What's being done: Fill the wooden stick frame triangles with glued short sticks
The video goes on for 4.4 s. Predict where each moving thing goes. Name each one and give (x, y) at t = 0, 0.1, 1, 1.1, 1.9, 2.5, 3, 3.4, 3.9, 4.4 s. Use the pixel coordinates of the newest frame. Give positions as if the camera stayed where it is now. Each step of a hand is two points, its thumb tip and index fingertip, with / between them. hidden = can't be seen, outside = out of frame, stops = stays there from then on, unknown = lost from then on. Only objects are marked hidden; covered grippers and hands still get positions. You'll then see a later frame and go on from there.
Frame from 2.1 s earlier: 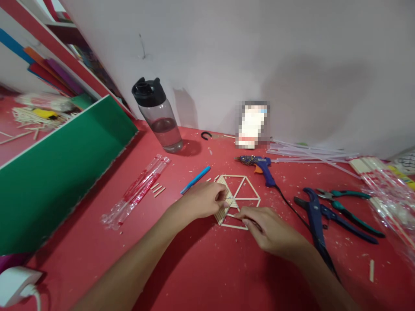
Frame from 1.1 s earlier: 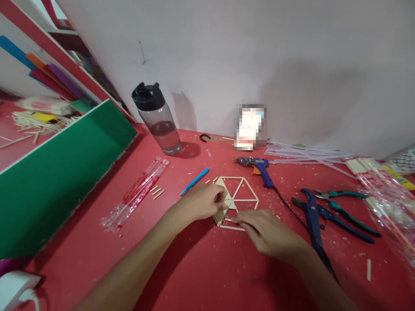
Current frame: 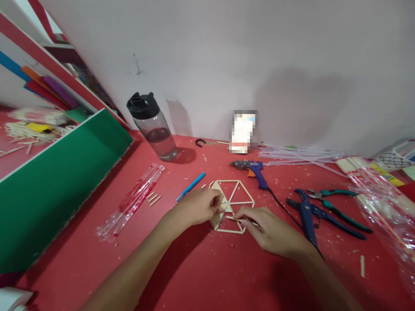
thin wooden stick: (234, 219) (234, 218) (240, 226) (242, 224) (238, 227) stops
left hand: (220, 209)/(215, 209) (219, 209)/(215, 209) (219, 221)/(225, 224) (217, 223)/(226, 224) (213, 218)/(221, 220) (199, 205)/(208, 210) (213, 223)/(224, 221) (208, 217)/(217, 221) (211, 218)/(207, 210) (217, 216)/(219, 217)
right hand: (244, 222)/(233, 223) (243, 220)/(232, 221) (253, 228)/(241, 232) (257, 227)/(245, 229) (250, 230)/(238, 229) stops

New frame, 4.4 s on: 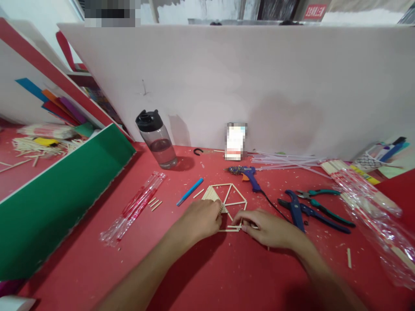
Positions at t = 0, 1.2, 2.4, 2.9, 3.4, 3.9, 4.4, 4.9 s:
thin wooden stick: (235, 227) (228, 214) stops
left hand: (214, 217)/(217, 219) (207, 219)/(213, 214) (212, 214)/(215, 217) (217, 214)/(216, 217) (219, 213)/(220, 212) (221, 214)/(220, 213) (217, 215)/(220, 213) (188, 192)/(182, 192)
right hand: (243, 226)/(233, 227) (234, 213)/(231, 218) stops

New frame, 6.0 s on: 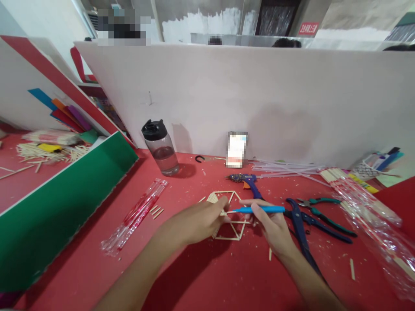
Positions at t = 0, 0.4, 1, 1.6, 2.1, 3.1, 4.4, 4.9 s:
blue pen: (257, 210) (245, 216) (245, 219) (245, 219) (245, 219) (248, 218) (248, 216) (257, 208)
small translucent pen cap: (222, 213) hidden hidden hidden (185, 216) stops
left hand: (224, 218)/(224, 217) (185, 218)/(191, 217) (218, 220)/(219, 222) (221, 221)/(221, 220) (222, 222)/(221, 219) (222, 221)/(221, 220) (222, 221)/(222, 220) (218, 216)/(216, 217)
right hand: (251, 204)/(241, 203) (234, 222)/(231, 219) (233, 222)/(231, 222) (234, 221)/(231, 222) (235, 222)/(231, 223) (235, 219)/(234, 222) (235, 219)/(234, 222) (243, 207)/(244, 210)

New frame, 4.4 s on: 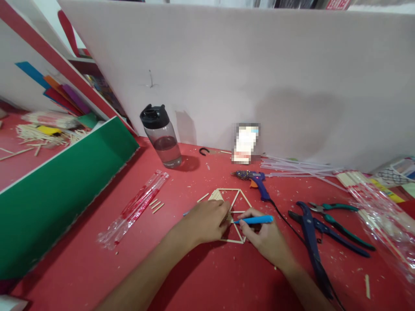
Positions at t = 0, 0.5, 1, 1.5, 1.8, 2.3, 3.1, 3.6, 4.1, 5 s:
blue pen: (254, 220) (273, 220) (275, 227) (282, 248) (284, 253) (280, 251) (223, 201) (195, 200) (193, 211) (193, 211)
small translucent pen cap: (186, 213) (189, 211) (191, 209) (218, 211) (223, 211) (233, 210) hidden hidden (176, 208) hidden
thin wooden stick: (235, 223) (240, 223) (242, 225) (242, 225) (242, 225) (242, 225) (242, 225) (239, 224) (239, 224) (233, 239)
left hand: (225, 221)/(225, 221) (221, 217)/(220, 217) (185, 214)/(186, 211) (218, 212)/(218, 212) (224, 214)/(222, 213) (233, 213)/(238, 212) (208, 191)/(208, 197) (190, 194)/(190, 193) (217, 223)/(220, 225) (219, 244)/(236, 246)
right hand: (240, 221)/(239, 224) (251, 211)/(251, 213) (253, 210)/(251, 212) (256, 212)/(253, 212) (256, 213)/(251, 211) (253, 214)/(252, 214) (246, 213)/(246, 207) (238, 224)/(238, 225) (239, 223)/(237, 226) (238, 233)/(239, 241)

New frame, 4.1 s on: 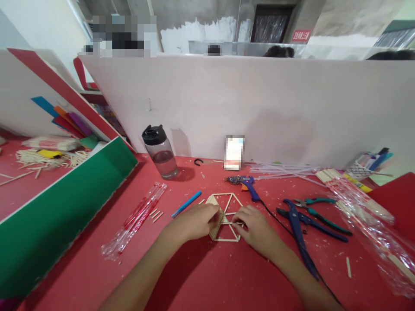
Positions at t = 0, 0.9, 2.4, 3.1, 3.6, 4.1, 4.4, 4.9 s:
dark blue cutting pliers: (294, 219) (294, 219) (298, 223) (303, 186) (249, 215) (238, 217) (236, 218) (234, 217)
thin wooden stick: (233, 223) (227, 234) (228, 190) (227, 187) (230, 186) (235, 195) stops
left hand: (213, 225)/(216, 226) (215, 241)/(230, 241) (220, 215)/(226, 203) (221, 211)/(227, 199) (222, 210)/(230, 195) (224, 218)/(234, 205) (221, 219)/(232, 208) (217, 218)/(233, 210)
right hand: (234, 223)/(233, 226) (232, 230)/(233, 237) (293, 226)/(292, 206) (298, 186)/(293, 176) (254, 216)/(243, 212) (244, 219)/(234, 222) (243, 221)/(232, 219) (243, 220)/(231, 219)

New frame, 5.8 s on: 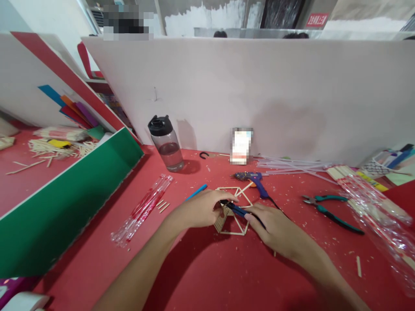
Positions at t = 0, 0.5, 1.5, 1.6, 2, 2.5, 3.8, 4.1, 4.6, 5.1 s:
dark blue cutting pliers: (241, 212) (237, 211) (244, 206) (255, 204) (298, 202) (297, 206) stops
thin wooden stick: (242, 192) (241, 192) (240, 190) (239, 188) (231, 189) (230, 190) hidden hidden hidden hidden
left hand: (216, 213)/(239, 203) (214, 211)/(235, 210) (219, 206)/(233, 196) (218, 204)/(232, 193) (216, 198)/(225, 195) (216, 198)/(227, 199) (231, 211)/(233, 205) (231, 209)/(234, 208) (231, 208)/(235, 209) (217, 214)/(223, 213)
right hand: (247, 214)/(243, 218) (242, 212)/(247, 219) (249, 208)/(255, 214) (259, 209)/(266, 211) (294, 204)/(304, 203) (245, 197)/(239, 188) (235, 208)/(232, 210) (236, 209)/(236, 213) (238, 209)/(236, 211) (236, 217)/(234, 221)

